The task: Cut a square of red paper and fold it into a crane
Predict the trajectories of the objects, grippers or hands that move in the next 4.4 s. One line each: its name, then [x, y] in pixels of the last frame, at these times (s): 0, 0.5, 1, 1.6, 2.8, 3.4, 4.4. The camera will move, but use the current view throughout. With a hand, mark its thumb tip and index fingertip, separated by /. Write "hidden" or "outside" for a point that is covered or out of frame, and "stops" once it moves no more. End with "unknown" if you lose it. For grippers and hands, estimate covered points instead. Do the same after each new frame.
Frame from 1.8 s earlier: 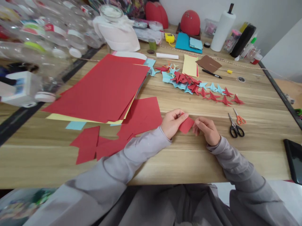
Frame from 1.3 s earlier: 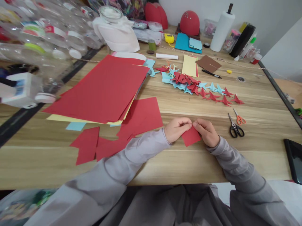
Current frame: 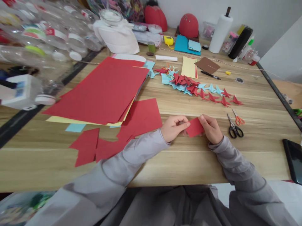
small folded red paper square: [194, 127] [188, 132] [186, 131] [187, 136] [190, 122] [191, 119] [189, 116]
left hand: [193, 124]/[189, 128] [195, 126]/[191, 128] [194, 125]/[188, 128] [194, 128]/[190, 130] [196, 128]/[193, 125] [195, 129]/[191, 120] [194, 126]/[184, 112]
right hand: [198, 117]/[199, 127] [188, 129]/[194, 134] [188, 131]/[194, 135] [190, 132]/[197, 137] [198, 117]/[197, 128] [196, 119]/[197, 126] [195, 122]/[192, 117]

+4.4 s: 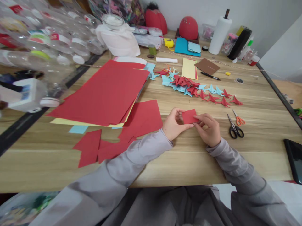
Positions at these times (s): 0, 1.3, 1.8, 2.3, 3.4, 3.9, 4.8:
small folded red paper square: [189, 117] [186, 117] [186, 121] [196, 111] [189, 110] [189, 112] [190, 113]
left hand: [195, 126]/[185, 113] [186, 120]/[185, 110] [187, 117]/[186, 113] [185, 116]/[183, 103] [192, 121]/[190, 115] [192, 122]/[190, 119] [192, 121]/[191, 115]
right hand: [195, 123]/[192, 118] [198, 124]/[194, 122] [192, 128]/[188, 124] [197, 121]/[197, 113] [194, 122]/[194, 121] stops

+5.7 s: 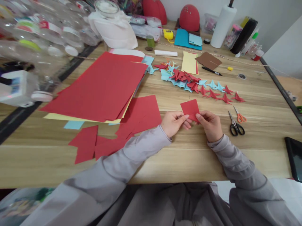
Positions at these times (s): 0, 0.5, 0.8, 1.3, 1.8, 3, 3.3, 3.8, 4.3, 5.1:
left hand: [192, 115]/[190, 120] [194, 117]/[191, 125] [193, 117]/[190, 125] [193, 117]/[190, 125] [193, 114]/[190, 125] [194, 115]/[191, 126] [196, 121]/[193, 127] [195, 120]/[191, 127] [195, 118]/[191, 122] [193, 117]/[190, 122]
right hand: [195, 115]/[195, 116] [194, 116]/[193, 118] [191, 118]/[192, 124] [191, 118]/[193, 123] [191, 118]/[194, 124] [194, 117]/[195, 122] [192, 118]/[194, 125] [190, 119]/[193, 125] [193, 117]/[200, 122] [200, 112]/[198, 120]

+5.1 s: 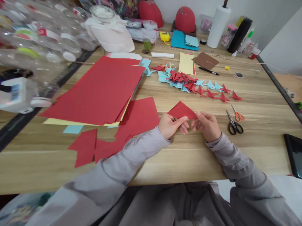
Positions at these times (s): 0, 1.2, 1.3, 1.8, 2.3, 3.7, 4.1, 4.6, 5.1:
small folded red paper square: [182, 111] [187, 109] [188, 109] [189, 112] [189, 112] [188, 111] [185, 109] [187, 112] [187, 111]
left hand: [190, 117]/[188, 122] [189, 112]/[186, 124] [188, 111]/[186, 123] [194, 118]/[186, 123] [189, 112]/[184, 125] [192, 119]/[188, 123] [191, 116]/[186, 125] [192, 117]/[186, 124] [187, 110]/[184, 122]
right hand: [197, 112]/[195, 120] [188, 122]/[191, 128] [188, 122]/[191, 128] [185, 123]/[188, 128] [185, 123]/[188, 128] [183, 126]/[185, 129] [185, 124]/[187, 130] stops

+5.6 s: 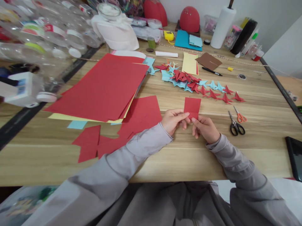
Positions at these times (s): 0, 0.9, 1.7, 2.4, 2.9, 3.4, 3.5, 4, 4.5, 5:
small folded red paper square: [192, 108] [190, 113] [197, 128] [196, 129] [194, 134] [202, 124] [202, 125] [198, 128] stops
left hand: [192, 114]/[189, 117] [188, 111]/[186, 105] [196, 123]/[195, 126] [193, 125]/[193, 128] [194, 123]/[193, 129] [195, 126]/[195, 129] [195, 125]/[194, 128] [198, 123]/[196, 126] [195, 125]/[196, 129] [196, 126]/[195, 129]
right hand: [191, 118]/[190, 124] [192, 128]/[187, 114] [194, 118]/[194, 119] [205, 110]/[204, 110] [193, 119]/[193, 121] [207, 108]/[207, 112] [207, 108]/[206, 112] [194, 118]/[195, 119] [202, 111]/[199, 113] [205, 111]/[202, 113]

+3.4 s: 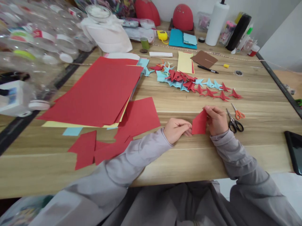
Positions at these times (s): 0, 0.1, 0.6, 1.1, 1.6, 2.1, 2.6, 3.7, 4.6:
small folded red paper square: [200, 124] [199, 124] [196, 128] [196, 128] [195, 129] [187, 112] [189, 112] [191, 112] [192, 112]
left hand: [193, 126]/[193, 129] [193, 125]/[192, 127] [195, 123]/[194, 125] [192, 125]/[194, 129] [193, 126]/[193, 129] [184, 112]/[182, 108] [187, 114]/[186, 109] [192, 119]/[190, 115] [193, 122]/[190, 114]
right hand: [204, 107]/[204, 111] [203, 107]/[203, 111] [191, 118]/[192, 119] [199, 110]/[196, 112] [202, 110]/[199, 112] [196, 119]/[188, 112] [187, 123]/[188, 119] [191, 115]/[194, 117] [192, 115]/[194, 116]

